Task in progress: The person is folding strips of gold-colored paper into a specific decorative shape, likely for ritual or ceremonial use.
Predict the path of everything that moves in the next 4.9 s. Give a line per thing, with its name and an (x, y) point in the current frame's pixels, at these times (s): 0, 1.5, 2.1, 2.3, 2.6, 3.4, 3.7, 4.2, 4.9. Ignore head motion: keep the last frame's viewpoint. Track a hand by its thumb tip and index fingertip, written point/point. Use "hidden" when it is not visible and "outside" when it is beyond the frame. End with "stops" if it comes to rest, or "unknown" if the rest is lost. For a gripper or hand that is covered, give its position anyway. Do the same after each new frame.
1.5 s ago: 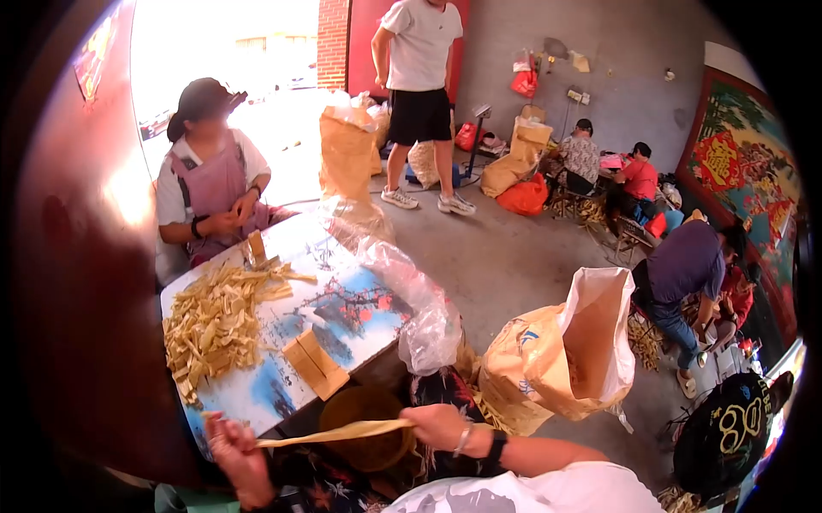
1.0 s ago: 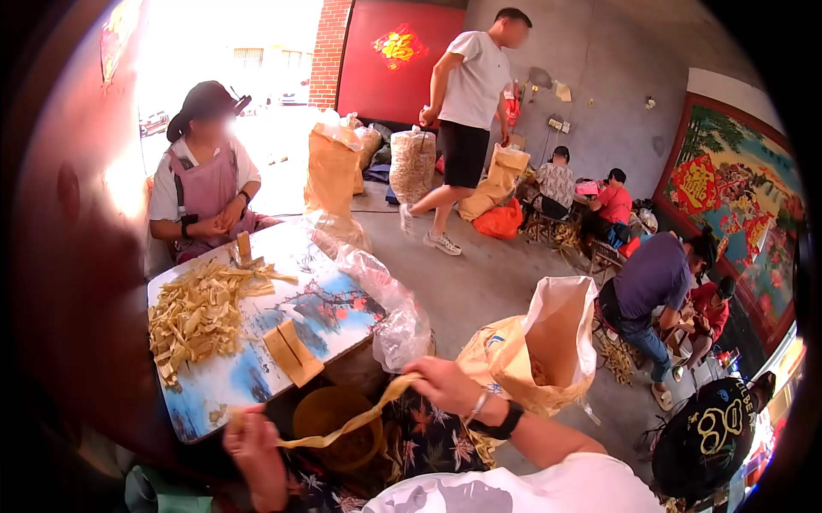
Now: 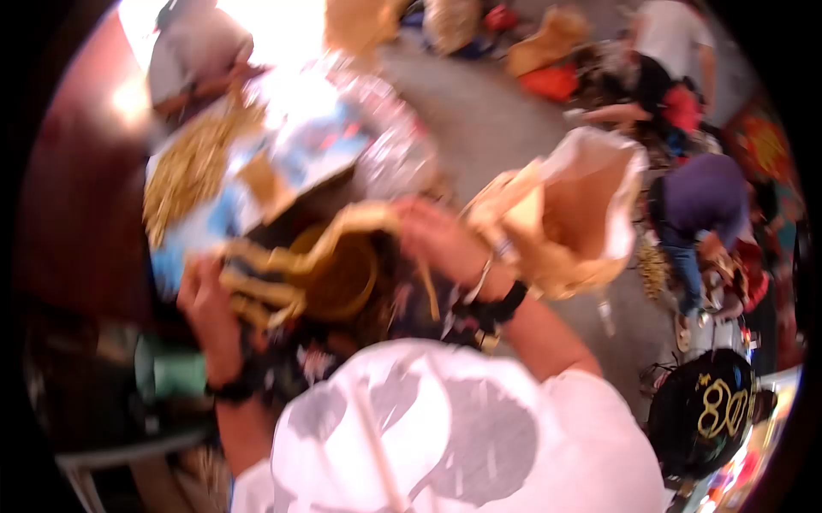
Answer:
long golden-yellow strip: (302, 260) (336, 285) (323, 285) (319, 293) (310, 286) (313, 282) (320, 272) (326, 256) (317, 271)
left hand: (205, 257)/(214, 263) (319, 288)/(322, 284) (316, 289)/(318, 268) (306, 285)/(303, 274) (300, 283)/(301, 286) (316, 294)/(318, 288) (320, 283)/(315, 280) (320, 279)/(324, 286) (310, 287)/(312, 290)
right hand: (404, 220)/(390, 215) (331, 274)/(330, 270) (324, 281)/(319, 283) (320, 280)/(312, 287) (314, 276)/(313, 286) (312, 274)/(316, 274) (311, 289)/(316, 286) (327, 248)/(329, 254) (311, 272)/(317, 269)

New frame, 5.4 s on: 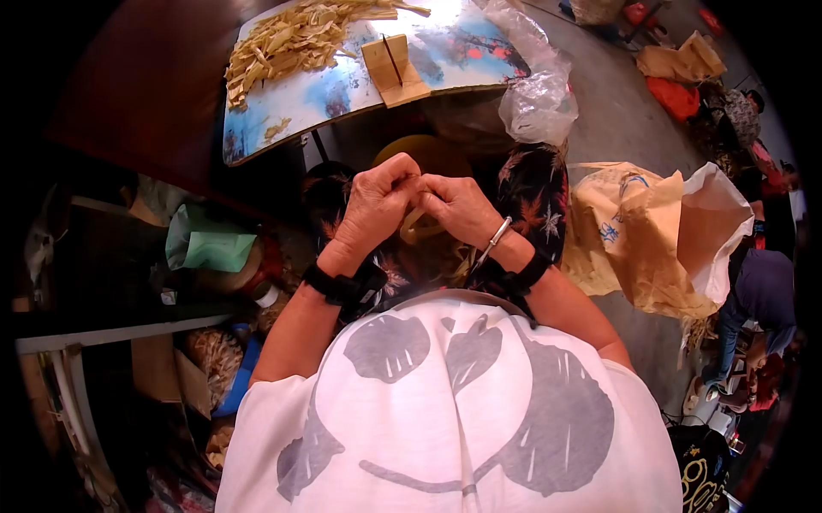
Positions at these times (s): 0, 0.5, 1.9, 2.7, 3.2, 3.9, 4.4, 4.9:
long golden-yellow strip: (416, 221) (411, 150) (412, 121) (432, 198) (425, 194) (418, 182) (407, 172) (421, 162)
left hand: (418, 181)/(412, 180) (405, 158)/(406, 157) (407, 126)/(415, 116) (424, 199)/(427, 201) (416, 193)/(422, 167) (406, 181)/(409, 169) (382, 166)/(387, 161) (418, 178)/(426, 179)
right hand: (416, 195)/(415, 193) (417, 130)/(415, 147) (396, 146)/(403, 134) (440, 177)/(432, 173) (423, 176)/(427, 178) (425, 173)/(412, 177) (426, 180)/(426, 186) (423, 166)/(428, 160)

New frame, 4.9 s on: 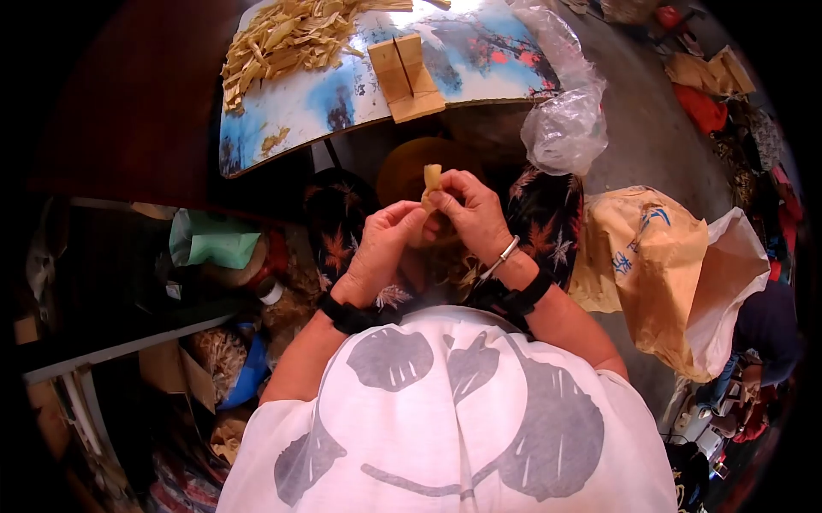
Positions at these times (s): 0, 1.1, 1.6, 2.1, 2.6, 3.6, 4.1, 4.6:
long golden-yellow strip: (430, 192) (390, 61) (423, 130) (425, 225) (425, 221) (412, 191) (418, 197) (427, 180)
left hand: (425, 212)/(434, 211) (375, 66)/(378, 76) (411, 136)/(416, 133) (422, 222)/(426, 211) (411, 217)/(417, 205) (410, 199)/(408, 185) (411, 204)/(411, 195) (412, 202)/(416, 202)
right hand: (431, 197)/(438, 188) (427, 57)/(436, 60) (413, 141)/(417, 133) (434, 222)/(433, 219) (425, 203)/(423, 212) (423, 210)/(430, 206) (417, 188)/(420, 194) (413, 197)/(416, 189)

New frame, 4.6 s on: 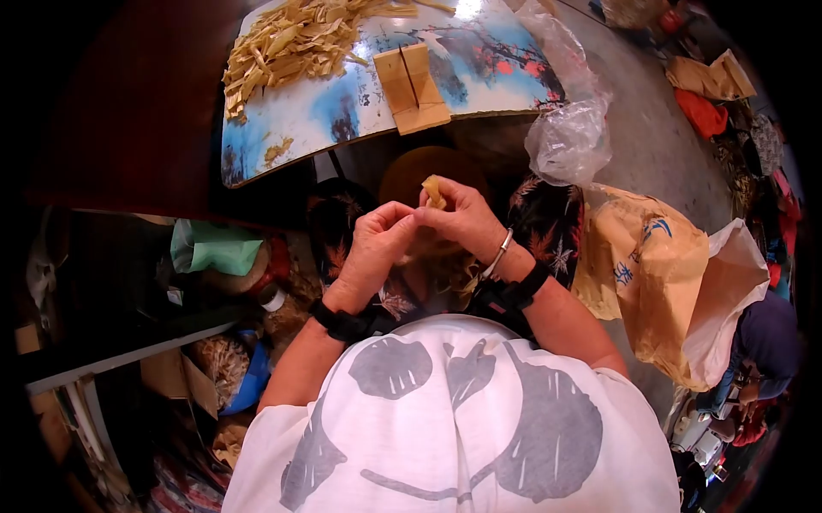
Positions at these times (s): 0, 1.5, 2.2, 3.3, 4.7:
long golden-yellow strip: (433, 195) (428, 170) (438, 232) (425, 224) (447, 210)
left hand: (418, 217)/(421, 217) (418, 175)/(419, 166) (424, 226)/(439, 208) (413, 219)/(411, 219) (429, 218)/(426, 212)
right hand: (418, 212)/(421, 203) (430, 165)/(427, 160) (441, 211)/(434, 219) (441, 217)/(447, 215) (427, 224)/(432, 223)

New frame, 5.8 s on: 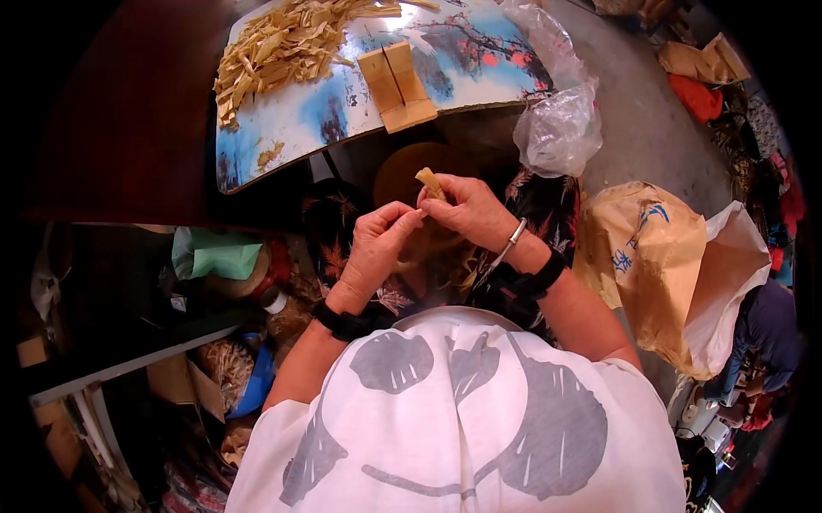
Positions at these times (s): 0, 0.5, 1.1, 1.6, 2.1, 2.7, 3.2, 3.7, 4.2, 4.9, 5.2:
long golden-yellow strip: (428, 191) (392, 95) (362, 75) (425, 180) (436, 226) (427, 230) (423, 219) (437, 203) (438, 223) (447, 186) (409, 112)
left hand: (418, 214)/(423, 218) (374, 105)/(375, 105) (351, 83)/(364, 89) (400, 178)/(410, 186) (418, 226)/(431, 213) (421, 225)/(430, 209) (402, 206)/(403, 203) (443, 225)/(445, 215) (427, 225)/(429, 230) (437, 195)/(444, 205) (392, 120)/(399, 131)
right hand: (424, 202)/(426, 201) (421, 74)/(422, 83) (419, 79)/(428, 79) (423, 171)/(420, 168) (442, 203)/(441, 212) (434, 222)/(423, 230) (446, 231)/(441, 238) (442, 213)/(441, 212) (445, 216)/(449, 210) (448, 158)/(463, 171) (432, 93)/(431, 105)

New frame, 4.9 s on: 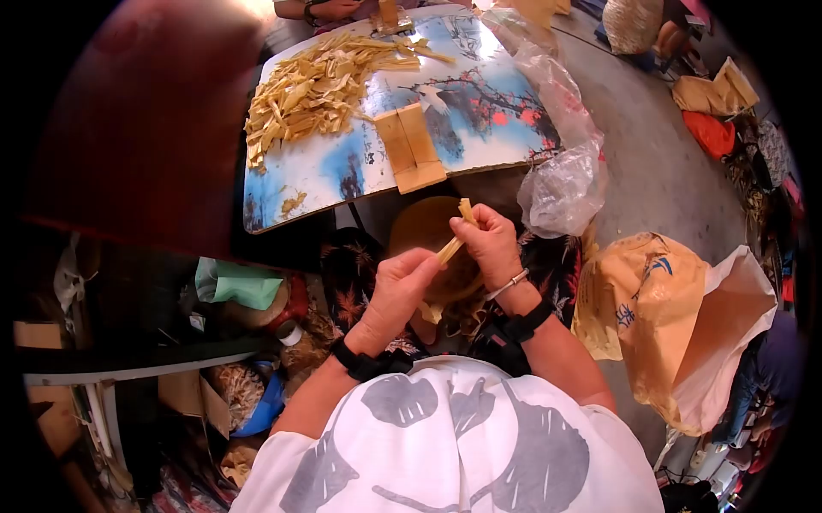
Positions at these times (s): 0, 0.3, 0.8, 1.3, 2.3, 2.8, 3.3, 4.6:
long golden-yellow strip: (450, 249) (417, 177) (388, 136) (425, 212) (441, 292) (434, 284) (431, 271) (426, 286)
left hand: (438, 258)/(445, 267) (402, 184)/(408, 194) (379, 136)/(385, 143) (414, 223)/(420, 205) (428, 279)/(442, 262) (424, 277)/(434, 261) (423, 277)/(418, 276) (410, 288)/(411, 288)
right hand: (453, 221)/(466, 234) (439, 159)/(438, 170) (429, 131)/(438, 134) (412, 217)/(421, 214) (440, 266)/(443, 272) (439, 277)/(428, 278) (428, 279)/(426, 276) (437, 268)/(441, 263)

